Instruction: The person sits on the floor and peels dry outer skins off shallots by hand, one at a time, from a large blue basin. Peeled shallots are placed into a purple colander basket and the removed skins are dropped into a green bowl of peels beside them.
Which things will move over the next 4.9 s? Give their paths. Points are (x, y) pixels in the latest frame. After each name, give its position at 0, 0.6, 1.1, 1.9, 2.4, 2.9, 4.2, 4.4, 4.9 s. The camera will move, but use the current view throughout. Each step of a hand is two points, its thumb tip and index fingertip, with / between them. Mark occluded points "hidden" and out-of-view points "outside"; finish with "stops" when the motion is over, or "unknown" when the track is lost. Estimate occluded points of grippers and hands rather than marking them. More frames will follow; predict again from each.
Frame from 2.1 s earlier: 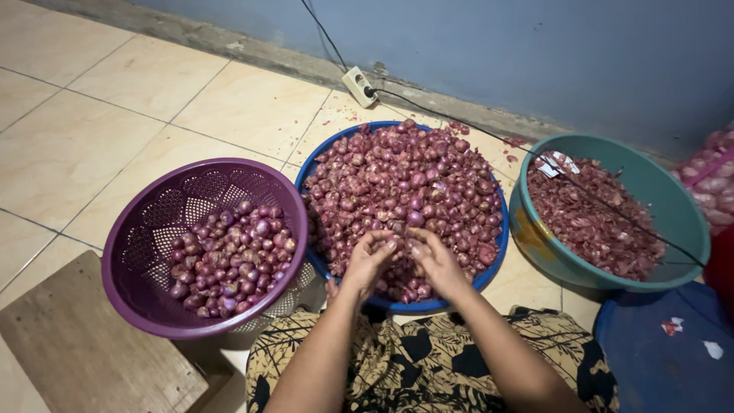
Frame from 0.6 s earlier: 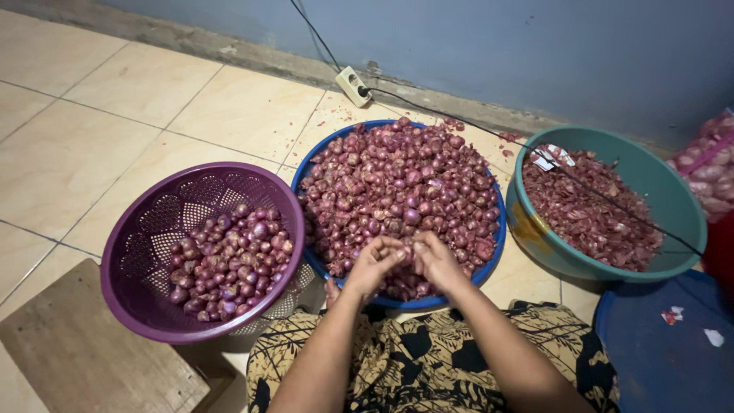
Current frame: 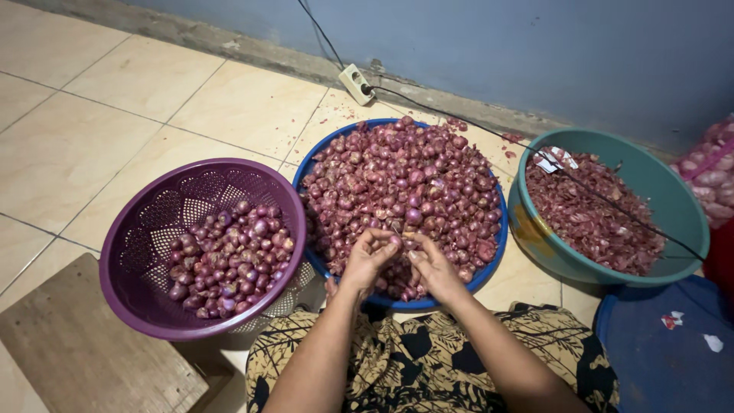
small knife with green handle: (406, 239) (406, 240) (406, 241) (428, 243) (420, 245) (412, 246) (407, 247) (416, 253) (411, 253)
shallot: (396, 241) (405, 246) (399, 246) (322, 230) hidden hidden hidden hidden hidden
shallot: hidden hidden hidden hidden (369, 247) (402, 247) (393, 245) stops
left hand: (393, 244)/(391, 234) (404, 253)/(401, 243) (397, 245)/(398, 245) (335, 230)/(321, 224) (379, 246)/(369, 233) (394, 252)/(397, 243) (393, 247)/(393, 235) stops
right hand: (412, 255)/(406, 237) (413, 246)/(414, 244) (410, 250)/(408, 240) (414, 242)/(418, 238) (395, 272)/(406, 259) (404, 245)/(404, 244) (413, 255)/(405, 242) stops

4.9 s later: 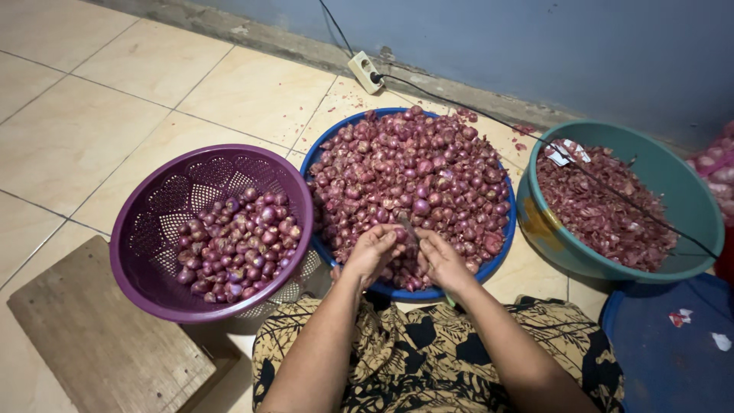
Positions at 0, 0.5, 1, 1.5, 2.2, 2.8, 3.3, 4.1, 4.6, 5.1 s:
small knife with green handle: (417, 244) (415, 242) (415, 241) (416, 238) (412, 237) (409, 236) hidden hidden (435, 247) (417, 250)
shallot: (400, 234) (403, 239) (402, 237) (402, 236) (400, 233) (400, 233) (413, 247) (413, 244) hidden hidden
left hand: (395, 234)/(400, 228) (403, 243)/(398, 229) (402, 244)/(396, 231) (402, 243)/(397, 229) (393, 233)/(398, 226) (397, 236)/(396, 230) (407, 247)/(405, 241) (412, 251)/(410, 241) (330, 225)/(310, 198) (371, 273)/(373, 266)
right hand: (421, 243)/(412, 234) (421, 244)/(412, 233) (420, 244)/(412, 230) (424, 246)/(416, 231) (419, 245)/(413, 229) (414, 246)/(409, 231) (418, 244)/(415, 238) (422, 244)/(417, 237) (429, 237)/(417, 234) (409, 246)/(398, 244)

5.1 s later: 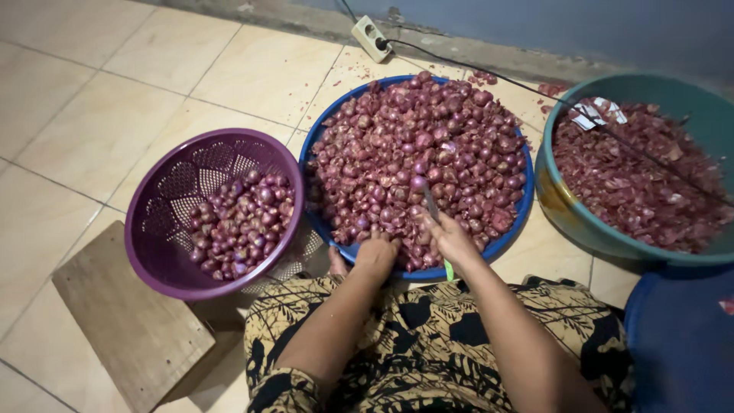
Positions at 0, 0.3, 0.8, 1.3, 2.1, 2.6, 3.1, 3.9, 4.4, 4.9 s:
small knife with green handle: (437, 225) (424, 223) (422, 225) (412, 225) hidden hidden hidden hidden hidden (407, 220)
shallot: hidden (380, 236) (396, 226) stops
left hand: (391, 248)/(394, 242) (391, 239)/(384, 227) (396, 231)/(393, 219) (391, 229)/(393, 215) (396, 232)/(387, 212) (394, 228)/(385, 211) (399, 232)/(391, 211) (398, 236)/(390, 216) (397, 230)/(391, 218) (394, 230)/(389, 215)
right hand: (427, 221)/(417, 219) (409, 235)/(409, 222) (406, 225)/(407, 208) (415, 229)/(407, 216) (415, 231)/(406, 216) (411, 234)/(403, 217) (415, 236)/(408, 216) (415, 237)/(408, 222) (415, 236)/(407, 221) (411, 235)/(406, 215)

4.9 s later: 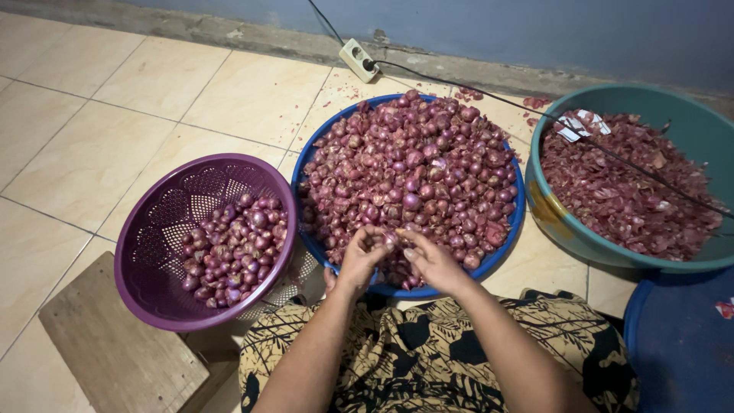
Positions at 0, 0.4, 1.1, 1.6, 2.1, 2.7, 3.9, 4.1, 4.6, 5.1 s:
small knife with green handle: (401, 236) (413, 235) (402, 236) (405, 239) (406, 236) (404, 235) hidden hidden (419, 229) (421, 245)
shallot: (391, 240) (390, 241) (383, 232) (383, 233) (386, 233) (388, 234) (391, 240) (406, 253) hidden hidden
left hand: (389, 247)/(383, 232) (388, 246)/(382, 233) (382, 238)/(380, 228) (378, 235)/(378, 228) (384, 238)/(379, 229) (387, 240)/(380, 230) (394, 245)/(387, 234) (409, 262)/(405, 250) (320, 220)/(294, 200) (371, 235)/(363, 222)
right hand: (406, 251)/(400, 231) (418, 243)/(409, 230) (412, 248)/(406, 229) (412, 246)/(404, 231) (410, 244)/(401, 227) (411, 250)/(404, 229) (411, 252)/(407, 234) (417, 245)/(410, 233) (416, 237)/(419, 222) (410, 255)/(415, 231)

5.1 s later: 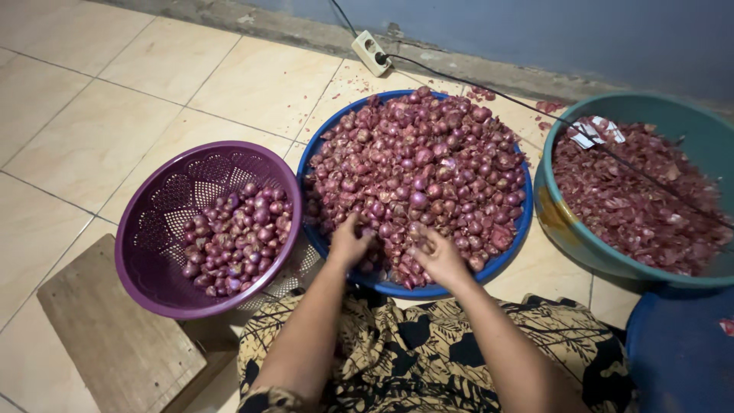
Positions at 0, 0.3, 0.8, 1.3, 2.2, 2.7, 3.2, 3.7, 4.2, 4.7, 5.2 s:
small knife with green handle: (424, 243) (422, 244) (398, 234) (403, 235) hidden hidden hidden hidden hidden hidden (414, 229)
shallot: (361, 231) (394, 245) (394, 237) (400, 239) (395, 237) (397, 237) (397, 238) (390, 236) (390, 237) (390, 241) hidden
left hand: (375, 231)/(367, 217) (392, 243)/(395, 239) (389, 237)/(391, 229) (400, 244)/(395, 237) (392, 235)/(393, 229) (391, 235)/(397, 228) (391, 236)/(397, 226) (380, 228)/(391, 227) (377, 226)/(390, 230) (379, 228)/(390, 232) (310, 199)/(298, 190)
right hand: (413, 252)/(419, 229) (406, 245)/(410, 226) (410, 247)/(409, 228) (411, 245)/(411, 237) (416, 247)/(409, 232) (413, 246)/(407, 229) (414, 245)/(407, 229) (416, 248)/(410, 230) (413, 252)/(405, 233) (409, 254)/(402, 234) (423, 243)/(417, 228)

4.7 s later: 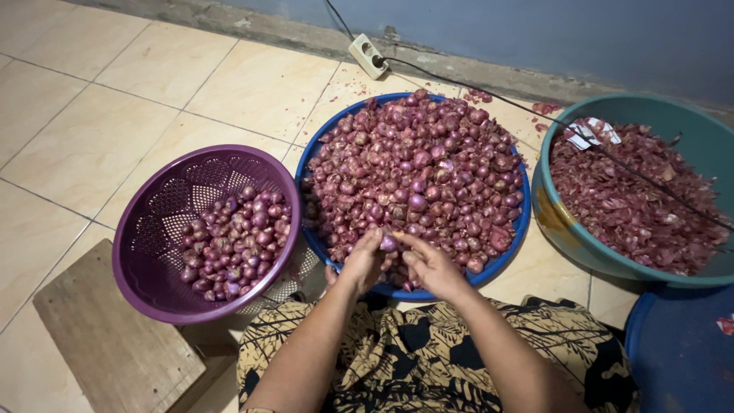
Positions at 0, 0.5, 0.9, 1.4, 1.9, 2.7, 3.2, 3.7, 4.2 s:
small knife with green handle: hidden (412, 231) (423, 239) (431, 232) (400, 235) (411, 243) (404, 242) (396, 240) hidden
shallot: hidden hidden hidden (398, 233) (392, 234) (406, 246) (398, 240) (389, 242) (422, 234)
left hand: (378, 231)/(389, 235) (309, 202)/(296, 194) (385, 226)/(385, 206) (404, 236)/(404, 226) (389, 241)/(384, 229) (412, 257)/(403, 244) (397, 246)/(392, 235) (393, 250)/(384, 235) (425, 246)/(413, 229)
right hand: (408, 256)/(400, 236) (422, 245)/(415, 230) (426, 248)/(423, 233) (414, 245)/(416, 233) (409, 249)/(404, 225) (421, 251)/(417, 239) (413, 253)/(407, 236) (405, 255)/(401, 236) (436, 238)/(431, 229)

